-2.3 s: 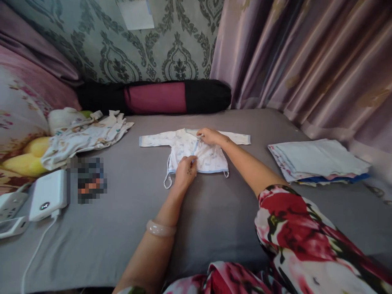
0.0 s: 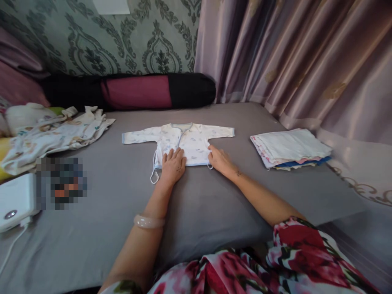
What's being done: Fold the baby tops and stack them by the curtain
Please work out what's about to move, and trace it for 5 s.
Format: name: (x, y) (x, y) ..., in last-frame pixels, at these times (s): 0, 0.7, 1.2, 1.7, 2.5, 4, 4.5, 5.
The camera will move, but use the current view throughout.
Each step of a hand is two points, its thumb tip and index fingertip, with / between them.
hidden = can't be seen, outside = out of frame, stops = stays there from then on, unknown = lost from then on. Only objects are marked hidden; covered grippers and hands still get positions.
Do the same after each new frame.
left hand: (184, 159)/(185, 151) (188, 160)/(186, 150) (188, 160)/(186, 151) (157, 151)/(155, 151) (159, 155)/(157, 159) (157, 162)/(153, 168) (159, 163)/(150, 170) (124, 166)/(120, 171)
right hand: (212, 153)/(208, 149) (186, 140)/(189, 134) (187, 129)/(190, 123) (181, 125)/(183, 128) (165, 136)/(164, 133) (171, 128)/(173, 122) (179, 153)/(184, 142) (175, 158)/(177, 148)

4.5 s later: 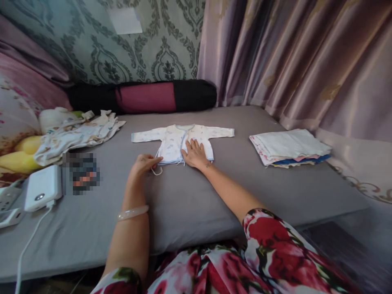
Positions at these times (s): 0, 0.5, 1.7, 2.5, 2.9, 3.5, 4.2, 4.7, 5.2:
left hand: (163, 159)/(155, 165) (133, 161)/(129, 165) (187, 147)/(187, 143) (191, 149)/(188, 142) (191, 149)/(188, 142) (191, 149)/(189, 142) (191, 149)/(188, 142) (194, 150)/(189, 143) (195, 145)/(190, 145)
right hand: (182, 150)/(187, 141) (178, 155)/(180, 147) (191, 148)/(194, 141) (193, 135)/(192, 137) (188, 134)/(186, 130) (188, 132)/(183, 133) (189, 132)/(186, 130) (195, 135)/(198, 130) (207, 127)/(206, 124)

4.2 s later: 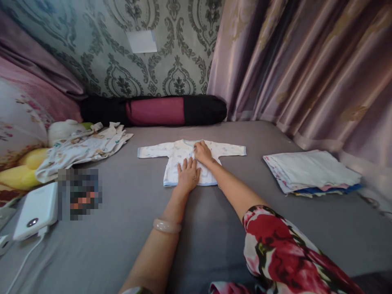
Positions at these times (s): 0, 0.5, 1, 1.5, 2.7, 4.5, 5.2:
left hand: (199, 168)/(196, 160) (202, 170)/(197, 160) (203, 164)/(198, 163) (208, 153)/(205, 154) (217, 155)/(214, 144) (197, 159)/(196, 143) (195, 158)/(192, 148)
right hand: (197, 149)/(194, 145) (203, 152)/(206, 146) (216, 145)/(215, 141) (242, 150)/(245, 147) (229, 135)/(226, 134) (199, 142)/(193, 144) (193, 150)/(190, 148)

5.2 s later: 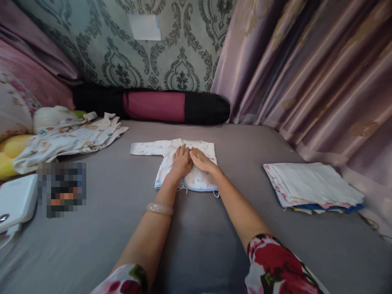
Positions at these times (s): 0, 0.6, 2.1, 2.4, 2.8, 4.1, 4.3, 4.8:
left hand: (191, 160)/(189, 149) (194, 160)/(191, 150) (183, 155)/(182, 150) (181, 155)/(182, 153) (176, 155)/(180, 155) (175, 156)/(175, 153) stops
right hand: (190, 152)/(187, 148) (196, 152)/(199, 145) (187, 150)/(187, 144) (185, 148)/(184, 144) (179, 147)/(175, 142) (168, 137)/(168, 138) (168, 138)/(168, 140) (175, 140)/(169, 137)

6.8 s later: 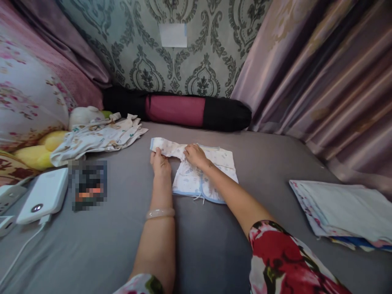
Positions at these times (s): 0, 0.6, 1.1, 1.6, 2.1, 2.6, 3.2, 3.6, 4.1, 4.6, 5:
left hand: (158, 146)/(159, 145) (171, 138)/(173, 138) (202, 146)/(204, 141) (190, 158)/(194, 149) (191, 159)/(193, 152) (201, 154)/(203, 148) (201, 157)/(200, 150) (204, 157)/(204, 151) (205, 157)/(203, 149) stops
right hand: (185, 152)/(185, 154) (179, 154)/(184, 147) (214, 147)/(208, 151) (213, 155)/(211, 156) (217, 159)/(219, 156) (206, 158)/(204, 149) (204, 160)/(202, 152) (207, 159)/(206, 151) (210, 157)/(210, 151) (214, 157)/(218, 151) (215, 158)/(218, 150)

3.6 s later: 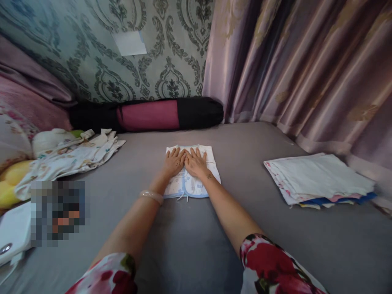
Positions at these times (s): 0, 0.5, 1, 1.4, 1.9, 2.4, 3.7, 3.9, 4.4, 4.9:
white baby top with blue trim: (190, 171) (190, 171) (190, 171) (190, 171) (190, 171) (190, 171) (189, 173) (189, 172) (189, 163) (190, 156)
left hand: (184, 157)/(184, 151) (185, 157)/(183, 150) (182, 157)/(179, 150) (183, 156)/(181, 151) (183, 155)/(180, 148) (164, 172)/(164, 163) (164, 196)/(164, 188) (160, 193)/(164, 183) (164, 165)/(166, 163) (167, 152)/(169, 151)
right hand: (187, 158)/(186, 151) (189, 156)/(190, 150) (194, 154)/(198, 148) (195, 155)/(197, 148) (194, 156)/(195, 147) (181, 177)/(183, 165) (223, 194)/(213, 185) (221, 186)/(214, 183) (214, 164)/(212, 159) (211, 149)/(210, 148)

